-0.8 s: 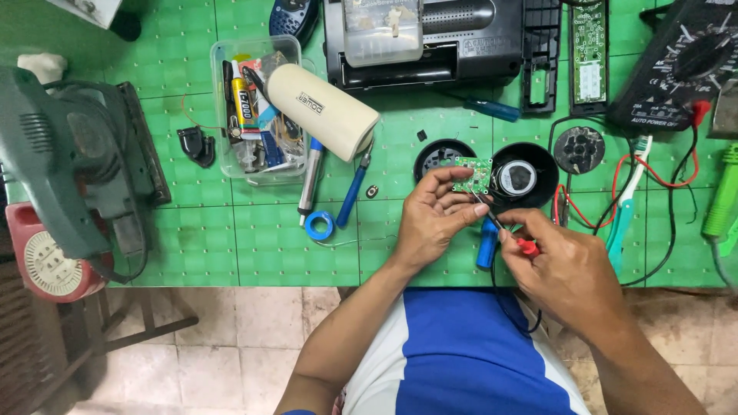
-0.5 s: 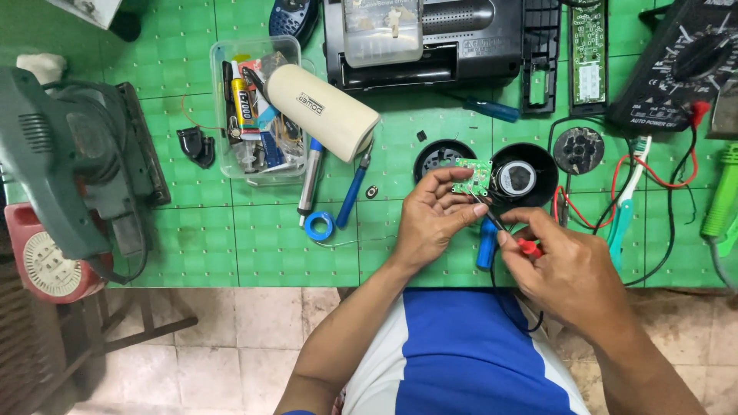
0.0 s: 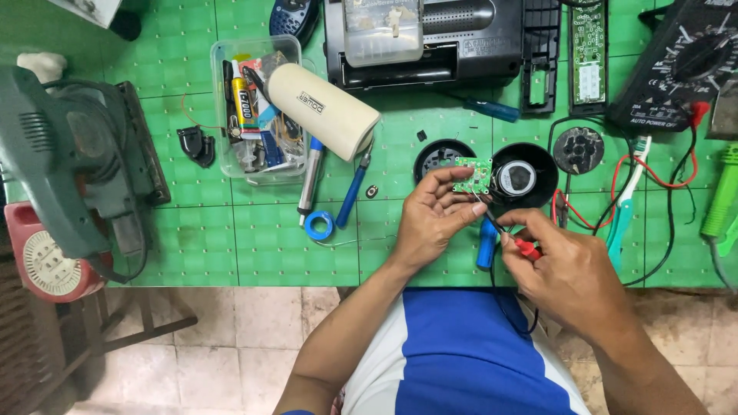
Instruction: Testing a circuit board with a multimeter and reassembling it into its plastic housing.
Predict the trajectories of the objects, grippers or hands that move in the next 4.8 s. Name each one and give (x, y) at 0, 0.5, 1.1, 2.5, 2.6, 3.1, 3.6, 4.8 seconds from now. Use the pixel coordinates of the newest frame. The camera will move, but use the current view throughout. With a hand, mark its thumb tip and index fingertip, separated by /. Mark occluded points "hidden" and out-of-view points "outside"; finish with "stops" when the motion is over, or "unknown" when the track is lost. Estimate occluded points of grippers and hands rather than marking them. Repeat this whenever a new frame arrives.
red multimeter probe: (526, 248) (523, 251) (517, 254) (496, 196) (496, 197) (496, 197) (510, 248) (500, 238)
left hand: (482, 211)/(469, 174) (484, 212)/(470, 176) (484, 213)/(469, 178) (483, 216)/(469, 180) (483, 216)/(469, 180) (483, 217)/(470, 180) (484, 215)/(469, 180) (462, 192)/(456, 151)
right hand: (511, 241)/(503, 224) (506, 246)/(501, 227) (502, 245)/(500, 228) (504, 197)/(505, 197) (502, 196)/(503, 196) (504, 197)/(504, 197) (490, 253)/(524, 244) (494, 238)/(499, 223)

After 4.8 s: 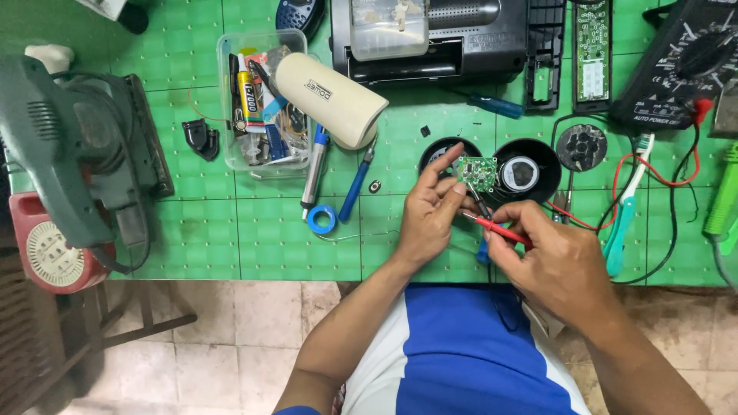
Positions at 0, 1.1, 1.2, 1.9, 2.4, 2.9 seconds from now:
red multimeter probe: (503, 232) (497, 228) (498, 228) (509, 211) (479, 185) (471, 181)
right hand: (497, 233)/(502, 217) (491, 228)/(495, 214) (492, 229)/(496, 215) (498, 209)/(505, 200) (478, 180)/(480, 179) (476, 176)/(479, 180)

